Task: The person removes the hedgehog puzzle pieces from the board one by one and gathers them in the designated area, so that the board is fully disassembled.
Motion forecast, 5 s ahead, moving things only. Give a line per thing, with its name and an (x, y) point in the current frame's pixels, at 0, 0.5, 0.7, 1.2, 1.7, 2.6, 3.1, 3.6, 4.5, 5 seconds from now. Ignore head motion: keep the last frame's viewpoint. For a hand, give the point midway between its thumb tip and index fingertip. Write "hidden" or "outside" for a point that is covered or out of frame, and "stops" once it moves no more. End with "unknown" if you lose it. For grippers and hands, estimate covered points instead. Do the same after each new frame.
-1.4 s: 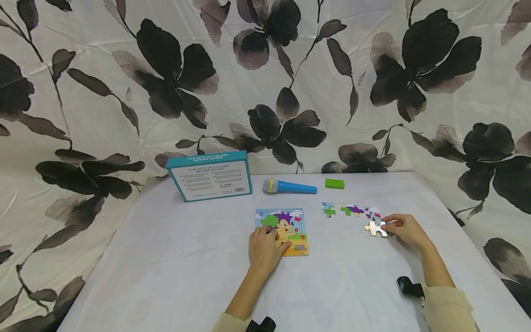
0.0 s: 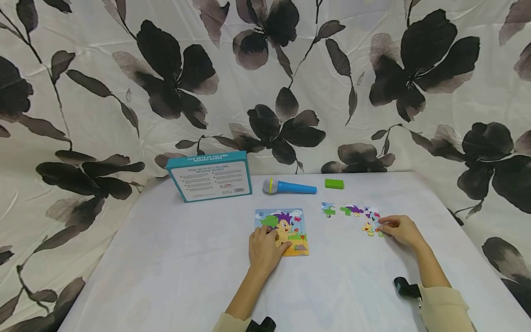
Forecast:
right hand: (369, 224) (346, 216) (321, 217) (280, 222) (266, 226) stops

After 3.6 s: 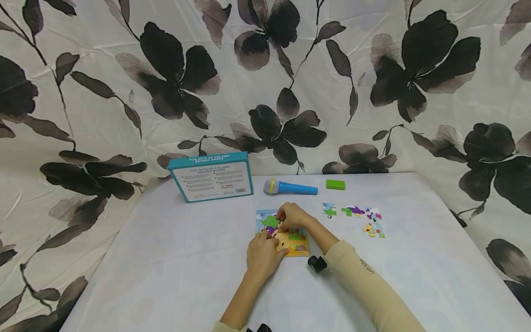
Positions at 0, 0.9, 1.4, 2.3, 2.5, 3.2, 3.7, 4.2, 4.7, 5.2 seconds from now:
puzzle piece with peach hedgehog face: (281, 232) (281, 232) (281, 232) (282, 231) (282, 231) (281, 230) (282, 225) (318, 221) (350, 224) (352, 226)
right hand: (270, 224) (268, 227) (268, 227) (269, 226) (269, 227) (268, 226) (271, 215) (307, 211) (340, 212) (344, 216)

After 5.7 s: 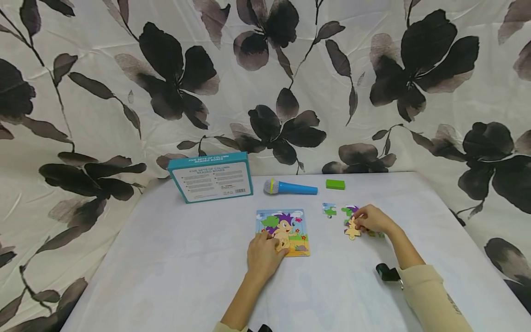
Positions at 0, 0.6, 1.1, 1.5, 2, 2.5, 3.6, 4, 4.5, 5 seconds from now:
right hand: (345, 220) (347, 221) (347, 222) (349, 224) (318, 220) (274, 221) (262, 230) stops

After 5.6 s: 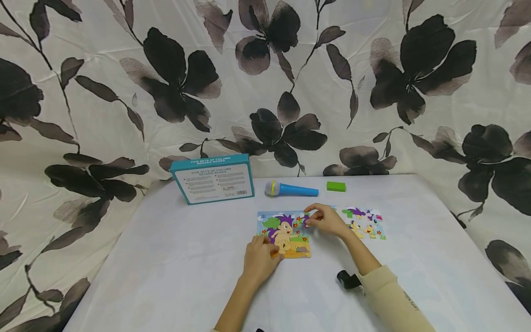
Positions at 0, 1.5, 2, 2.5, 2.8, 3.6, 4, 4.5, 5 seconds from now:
puzzle piece with purple spikes and flower: (304, 223) (333, 229) stops
left hand: (273, 251) (273, 250) (273, 250) (273, 251) (273, 251) (285, 254) stops
right hand: (298, 217) (324, 230) (323, 226) (319, 224) (301, 231) (289, 242) (290, 241) (291, 241) (292, 235)

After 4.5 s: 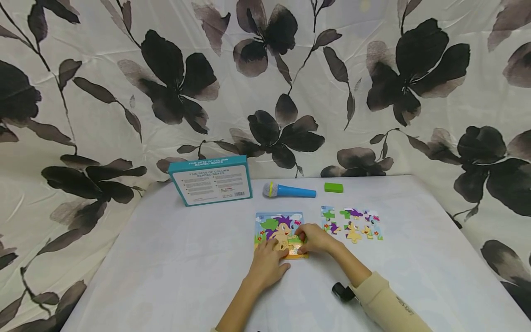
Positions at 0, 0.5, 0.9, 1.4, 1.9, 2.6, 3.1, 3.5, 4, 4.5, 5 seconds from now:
corner puzzle piece with grey rock: (296, 247) (296, 244) (312, 244) (355, 254) (380, 260) stops
right hand: (289, 242) (290, 237) (306, 236) (346, 244) (371, 252) (374, 256) (372, 262) (372, 262) (365, 251) (307, 232) (275, 237)

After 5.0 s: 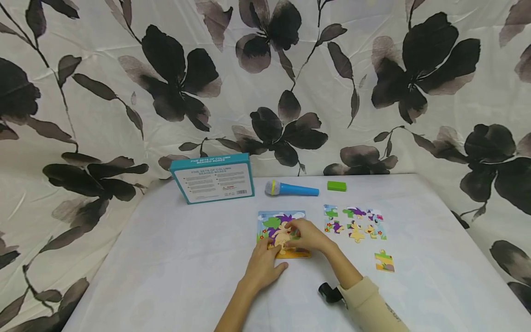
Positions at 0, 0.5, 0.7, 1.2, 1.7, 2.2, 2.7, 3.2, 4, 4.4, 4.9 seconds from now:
orange puzzle piece with hedgehog belly: (285, 251) (285, 251) (283, 250) (284, 249) (282, 248) (282, 247) (284, 243) (320, 248) (360, 252) stops
left hand: (276, 254) (274, 253) (273, 252) (272, 252) (265, 250) stops
right hand: (277, 235) (273, 242) (272, 244) (272, 244) (272, 244) (273, 244) (277, 237) (310, 239) (349, 245) (347, 252) (348, 253)

